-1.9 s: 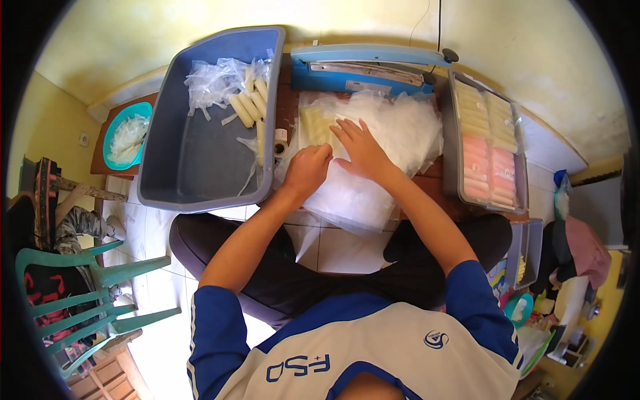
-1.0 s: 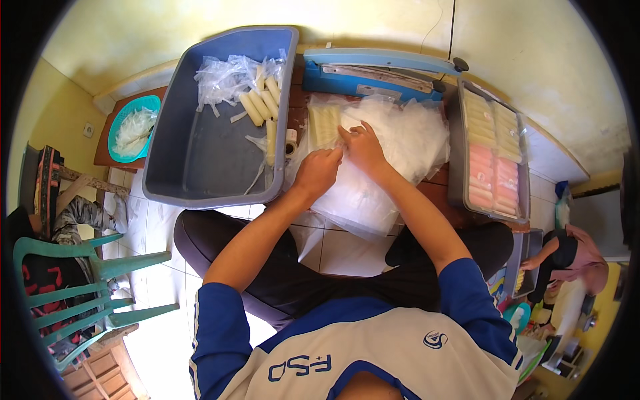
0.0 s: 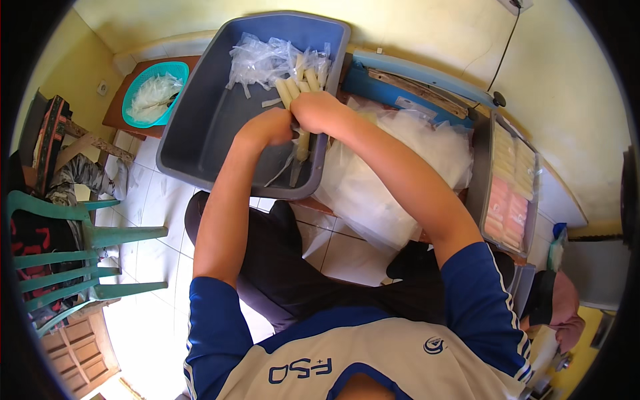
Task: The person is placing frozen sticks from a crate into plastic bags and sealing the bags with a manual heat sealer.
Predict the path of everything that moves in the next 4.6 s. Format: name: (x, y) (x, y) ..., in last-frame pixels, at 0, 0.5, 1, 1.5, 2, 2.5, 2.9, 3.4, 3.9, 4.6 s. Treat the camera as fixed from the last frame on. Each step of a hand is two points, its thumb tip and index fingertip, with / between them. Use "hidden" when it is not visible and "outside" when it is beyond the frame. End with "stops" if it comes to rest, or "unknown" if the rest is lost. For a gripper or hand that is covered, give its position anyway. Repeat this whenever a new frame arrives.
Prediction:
pale yellow frozen stick: (302, 144) (306, 145) (306, 147) (299, 137) (321, 81) (379, 101) (419, 161) (393, 195) (387, 179) (381, 150)
clear bag of yellow sticks: (362, 118) (362, 118) (362, 118) (362, 118) (362, 118) (362, 118) (362, 118) (365, 131) stops
left hand: (294, 134)/(294, 127) (297, 149)/(301, 140) (294, 154)/(294, 144) (300, 135)/(292, 127) (323, 97)/(310, 80) (368, 114)/(363, 101) (391, 179)/(389, 167) (366, 169)/(370, 163) (371, 160)/(369, 157) (371, 162)/(370, 159)
right hand: (307, 122)/(305, 121) (299, 120)/(294, 117) (306, 130)/(302, 126) (301, 122)/(296, 117) (327, 55)/(327, 57) (382, 97)/(372, 91) (413, 156)/(402, 156) (389, 202)/(385, 192) (385, 193)/(379, 172) (374, 166)/(382, 150)

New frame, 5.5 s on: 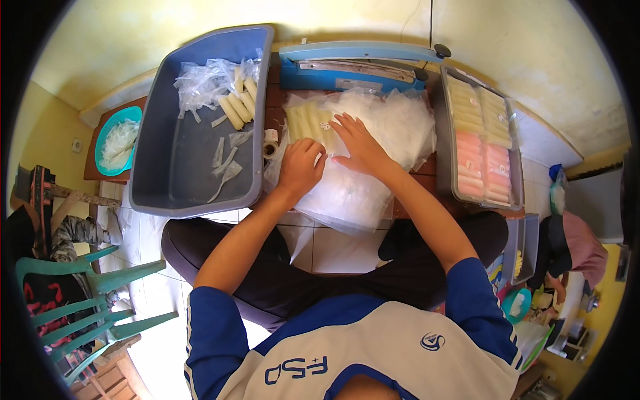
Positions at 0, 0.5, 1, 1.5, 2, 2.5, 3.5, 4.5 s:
pale yellow frozen stick: (326, 128) (320, 115) stops
pale yellow frozen stick: (249, 104) (249, 104) (249, 104) (249, 104) (249, 104) (245, 108) (246, 108) (347, 130)
clear bag of yellow sticks: (310, 125) (307, 124) (304, 122) (291, 126) stops
left hand: (325, 156)/(322, 154) (327, 158)/(325, 156) (327, 159)/(325, 157) (327, 166)/(326, 162) (224, 97)/(225, 93) (238, 131)/(243, 121) (245, 132)/(241, 126) (329, 141)/(328, 125)
right hand: (336, 158)/(333, 122) (335, 150)/(326, 117) (334, 141)/(323, 121) (330, 152)/(315, 136) (263, 100)/(254, 101) (252, 112)/(251, 112) (246, 114)/(246, 112) (360, 138)/(361, 122)

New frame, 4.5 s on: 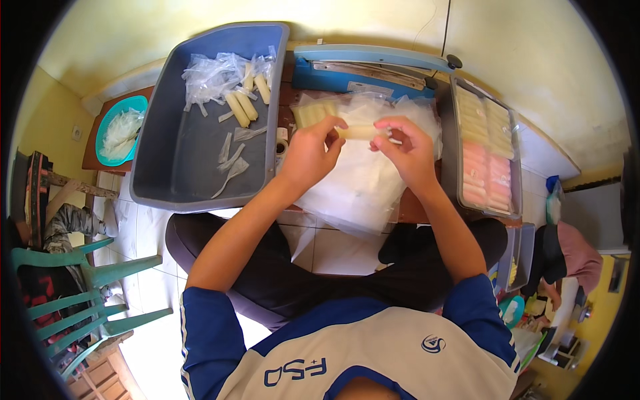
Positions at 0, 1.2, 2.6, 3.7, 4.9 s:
pale yellow frozen stick: (361, 133) (359, 174) (341, 156) (328, 149) (328, 149)
empty clear plastic bag: hidden hidden hidden (416, 138) (429, 135)
left hand: (343, 142)/(343, 127) (338, 150)/(333, 149) (326, 160)/(324, 152) (393, 157)/(397, 147) (417, 142)/(413, 137)
right hand: (375, 141)/(377, 127) (368, 189)/(369, 179) (345, 176)/(348, 171) (411, 160)/(419, 150) (442, 141)/(442, 139)

